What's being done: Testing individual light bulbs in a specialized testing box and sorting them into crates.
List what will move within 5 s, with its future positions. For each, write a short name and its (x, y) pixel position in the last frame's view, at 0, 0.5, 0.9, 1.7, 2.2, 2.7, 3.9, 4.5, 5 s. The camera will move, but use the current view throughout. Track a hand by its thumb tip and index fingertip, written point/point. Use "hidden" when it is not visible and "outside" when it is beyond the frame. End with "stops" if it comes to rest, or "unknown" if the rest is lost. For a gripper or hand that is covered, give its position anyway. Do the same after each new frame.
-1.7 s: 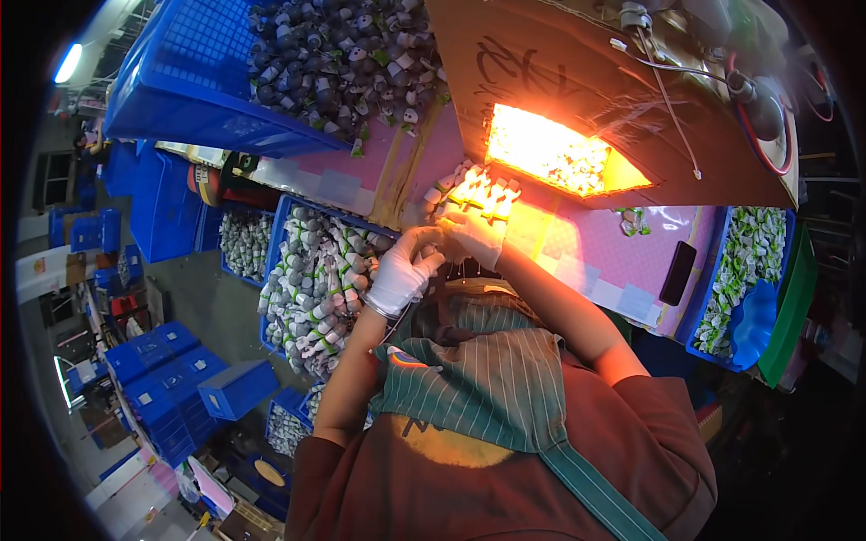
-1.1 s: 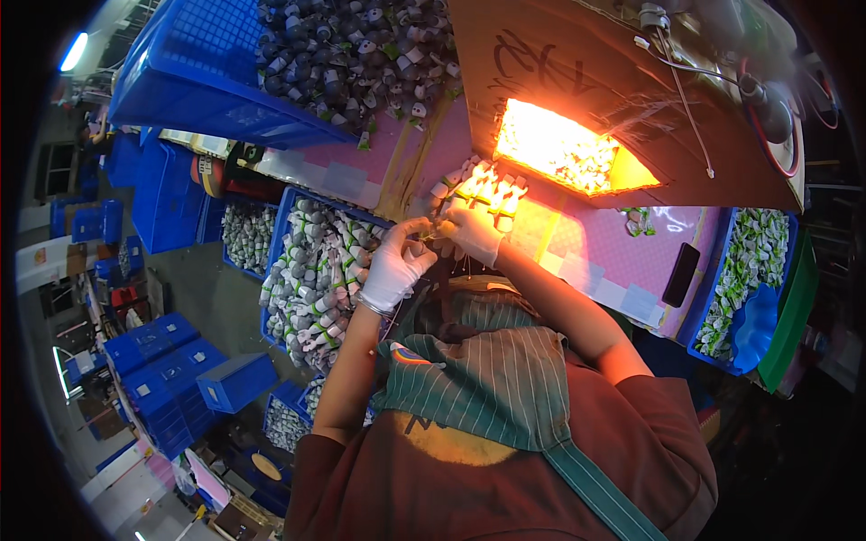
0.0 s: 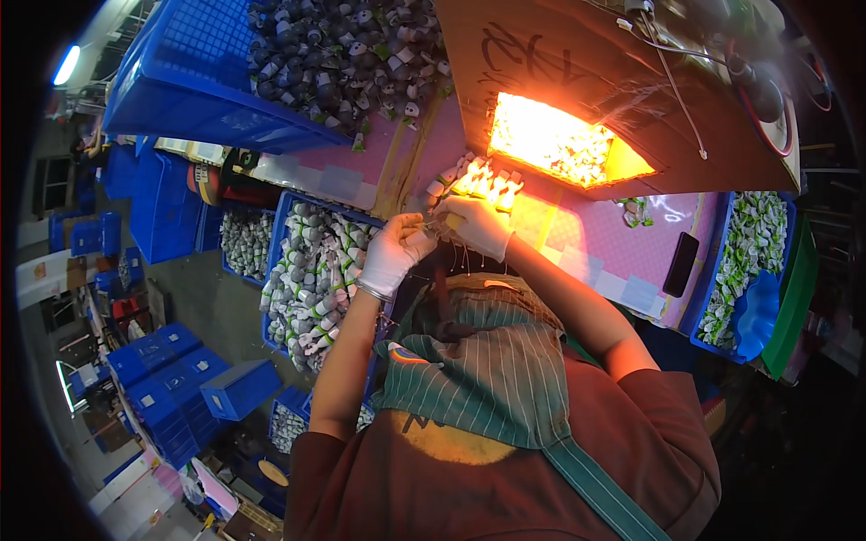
grey and white toy figure: (437, 226) (442, 222) (444, 232) (451, 234) (445, 223) (474, 225) (487, 217) (494, 211) (471, 204)
small white plastic toy part: hidden hidden hidden hidden hidden (489, 198) (500, 205) (509, 199) hidden
left hand: (432, 242)/(419, 215) (442, 240)/(435, 223) (441, 231)/(438, 209) (443, 235)/(439, 210) (452, 245)/(443, 228) (467, 236)/(458, 214) (488, 230)/(483, 213) (496, 233)/(489, 203) (476, 226)/(467, 213)
right hand: (444, 220)/(436, 217) (450, 210)/(442, 209) (452, 212)/(441, 222) (453, 224)/(449, 226) (457, 216)/(452, 208) (489, 214)/(485, 211) (496, 216)/(494, 206) (499, 215)/(499, 202) (627, 222)/(628, 214)

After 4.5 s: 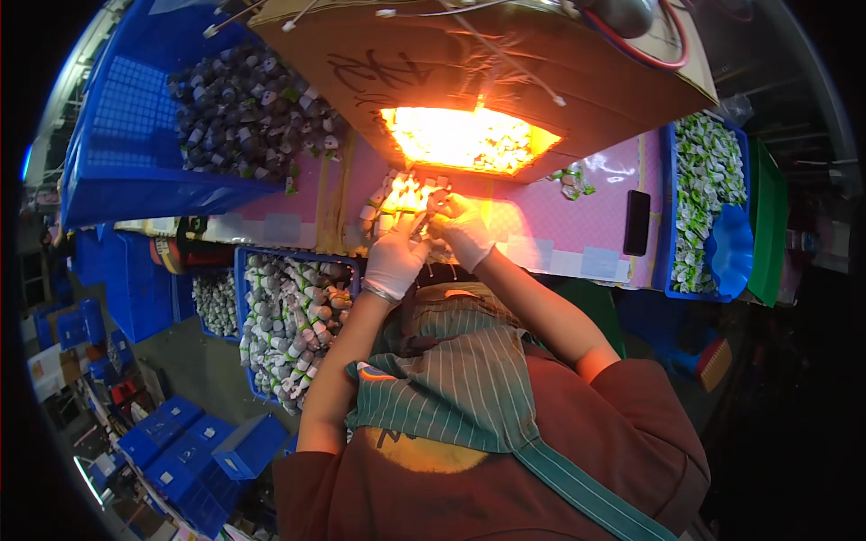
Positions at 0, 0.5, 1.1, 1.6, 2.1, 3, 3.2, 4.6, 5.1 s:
grey and white toy figure: (425, 220) (402, 219) (412, 218) (395, 229) (403, 228) (405, 228) (410, 206) hidden hidden
grey and white toy figure: hidden hidden hidden hidden hidden hidden hidden (372, 215) (390, 242)
small green and white toy limb: hidden (568, 186) (433, 229) (408, 242) hidden hidden hidden hidden hidden
left hand: (431, 242)/(418, 215) (412, 240)/(402, 229) (425, 229)/(414, 211) (399, 245)/(389, 222) (410, 252)/(399, 232) (404, 240)/(408, 249) (418, 220)/(413, 217) (363, 210)/(367, 206) (382, 236)/(390, 229)
right hand: (431, 223)/(429, 210) (570, 196)/(569, 187) (423, 226)/(424, 219) (397, 237)/(391, 234) (392, 237)/(393, 228) (416, 225)/(414, 209) (421, 193)/(417, 202) (384, 193)/(385, 188) (398, 208)/(401, 218)

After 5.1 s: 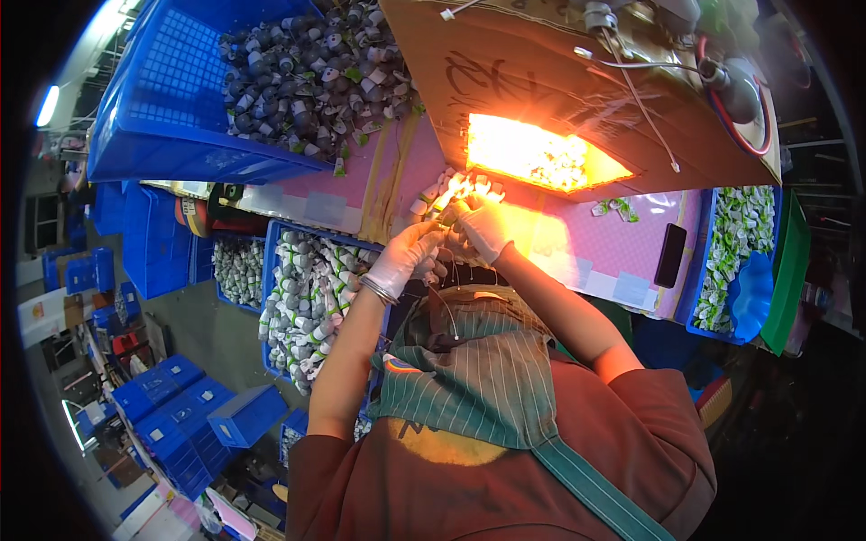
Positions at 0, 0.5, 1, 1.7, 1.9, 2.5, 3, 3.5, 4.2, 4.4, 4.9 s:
grey and white toy figure: (441, 241) (438, 228) (445, 240) (447, 229) (443, 226) (439, 229) (421, 240) (434, 248) (446, 244) (453, 232) (466, 218)
left hand: (438, 235)/(443, 228) (446, 242)/(429, 211) (441, 235)/(431, 213) (444, 236)/(438, 215) (451, 239)/(441, 217) (448, 233)/(439, 217) (431, 235)/(425, 215) (443, 240)/(442, 236) (452, 238)/(451, 235) (457, 238)/(449, 228) (472, 232)/(463, 217)
right hand: (452, 208)/(453, 217) (450, 212)/(447, 221) (455, 218)/(446, 229) (459, 213)/(456, 212) (457, 215)/(451, 211) (482, 184)/(479, 184) (509, 99)/(509, 99) (503, 100)/(502, 99) (487, 121)/(485, 120) (476, 197)/(473, 195) (473, 207)/(472, 199)

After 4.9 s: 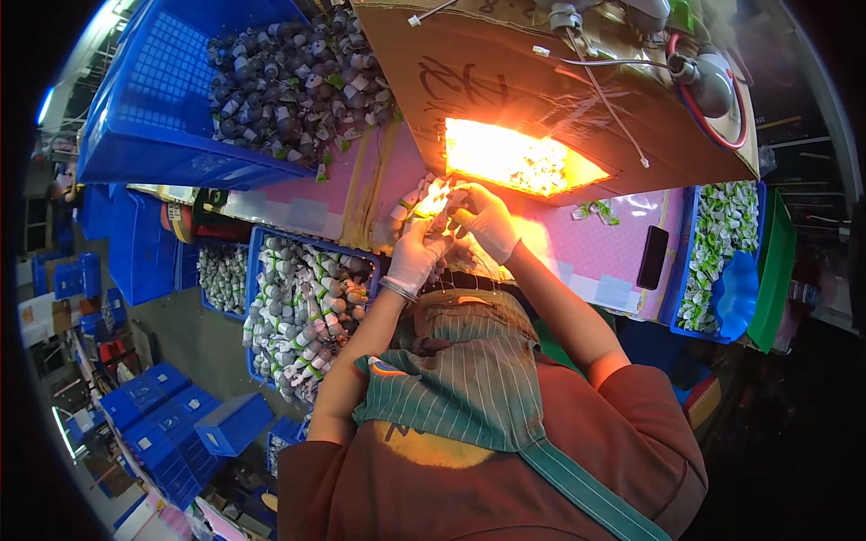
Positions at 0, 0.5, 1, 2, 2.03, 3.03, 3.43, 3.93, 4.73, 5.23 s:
grey and white toy figure: (445, 223) (459, 224) (450, 237) (442, 224) (441, 224) (447, 230) (445, 254) (434, 239) hidden hidden
small green and white toy limb: hidden hidden (578, 210) (456, 239) (456, 239) hidden hidden hidden hidden hidden
left hand: (451, 237)/(443, 222) (463, 243)/(452, 221) (464, 243)/(455, 237) (443, 245)/(434, 223) (444, 246)/(435, 221) (449, 261)/(440, 235) (427, 257)/(427, 239) (429, 245)/(434, 252) (397, 125)/(391, 124) (390, 114)/(390, 116)
right hand: (452, 212)/(451, 203) (465, 213)/(467, 203) (577, 215)/(575, 214) (447, 237)/(444, 231) (446, 238)/(443, 232) (430, 242)/(433, 233) (447, 221)/(442, 252) (450, 245)/(446, 236) (481, 225)/(482, 212) (483, 230)/(485, 222)

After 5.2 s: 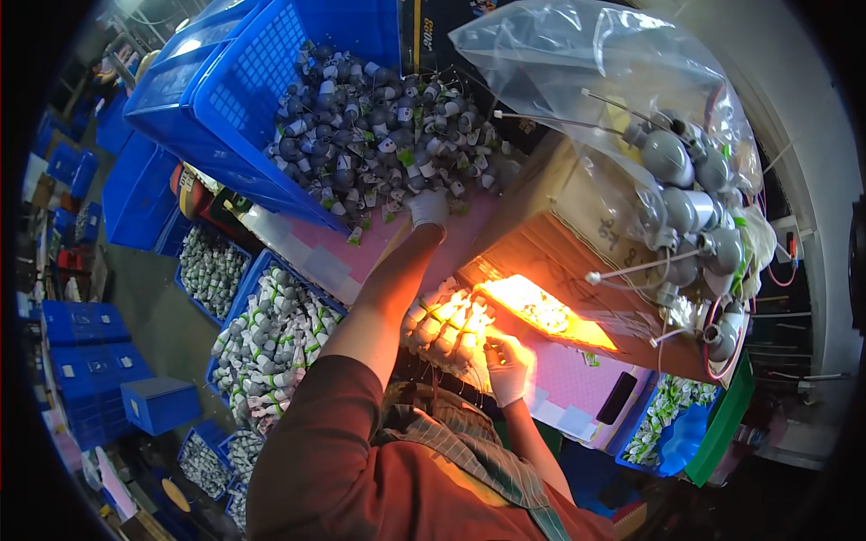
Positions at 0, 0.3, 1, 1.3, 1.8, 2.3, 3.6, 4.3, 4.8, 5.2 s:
grey and white toy figure: hidden (409, 259) (432, 342) (436, 343) (440, 348) (437, 347) (411, 330) (426, 339) (453, 334) (462, 331)
small white plastic toy part: hidden hidden hidden hidden hidden hidden hidden (492, 303) (475, 319) (479, 318)
left hand: (435, 200)/(433, 201) (414, 249)/(410, 249) (434, 337)/(434, 332) (436, 344)/(427, 329) (443, 357)/(435, 337) (431, 346)/(435, 326) (421, 325)/(418, 315) (437, 337)/(435, 325) (455, 344)/(455, 324) (468, 350)/(465, 336)
right hand: (488, 348)/(493, 342) (475, 343)/(477, 339) (456, 322)/(448, 318) (455, 329)/(447, 324) (452, 336)/(446, 328) (451, 336)/(443, 335) (540, 277)/(543, 276) (494, 300)/(494, 297) (469, 324)/(473, 315) (471, 327)/(473, 311)

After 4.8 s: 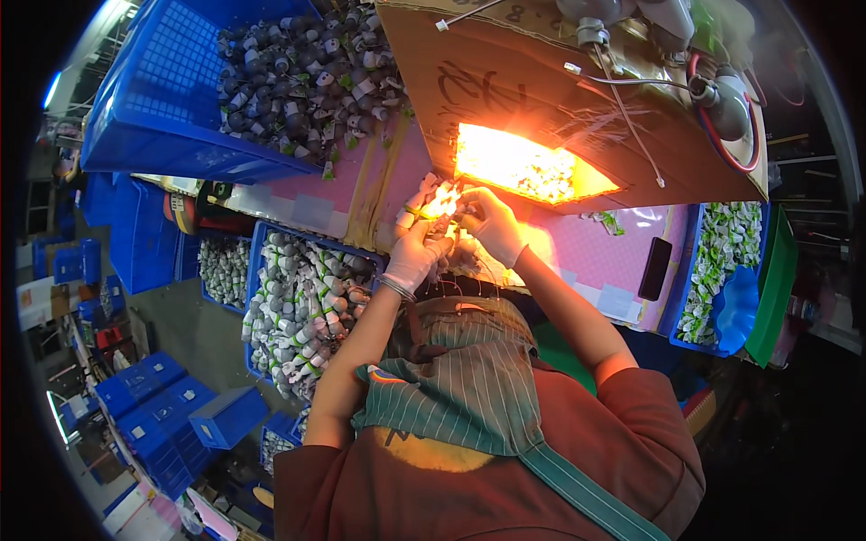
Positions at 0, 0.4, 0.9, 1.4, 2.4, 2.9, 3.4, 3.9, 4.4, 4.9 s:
grey and white toy figure: (445, 230) (453, 223) (451, 233) (453, 229) (456, 234) (463, 236) (461, 248) (441, 212) (444, 201) hidden
small green and white toy limb: hidden hidden hidden (589, 221) (459, 250) hidden hidden hidden hidden hidden
left hand: (450, 240)/(445, 219) (464, 241)/(459, 228) (464, 238)/(458, 229) (461, 243)/(455, 232) (451, 251)/(449, 227) (464, 255)/(458, 235) (454, 251)/(456, 235) (444, 225)/(442, 216) (459, 207)/(446, 185) (381, 124)/(379, 121)
right hand: (460, 215)/(461, 204) (461, 216)/(457, 199) (536, 222)/(536, 217) (588, 232)/(587, 224) (453, 249)/(443, 237) (454, 233)/(455, 217) (468, 247)/(466, 246) (485, 217)/(484, 193) (496, 224)/(501, 206) (493, 230)/(495, 219)

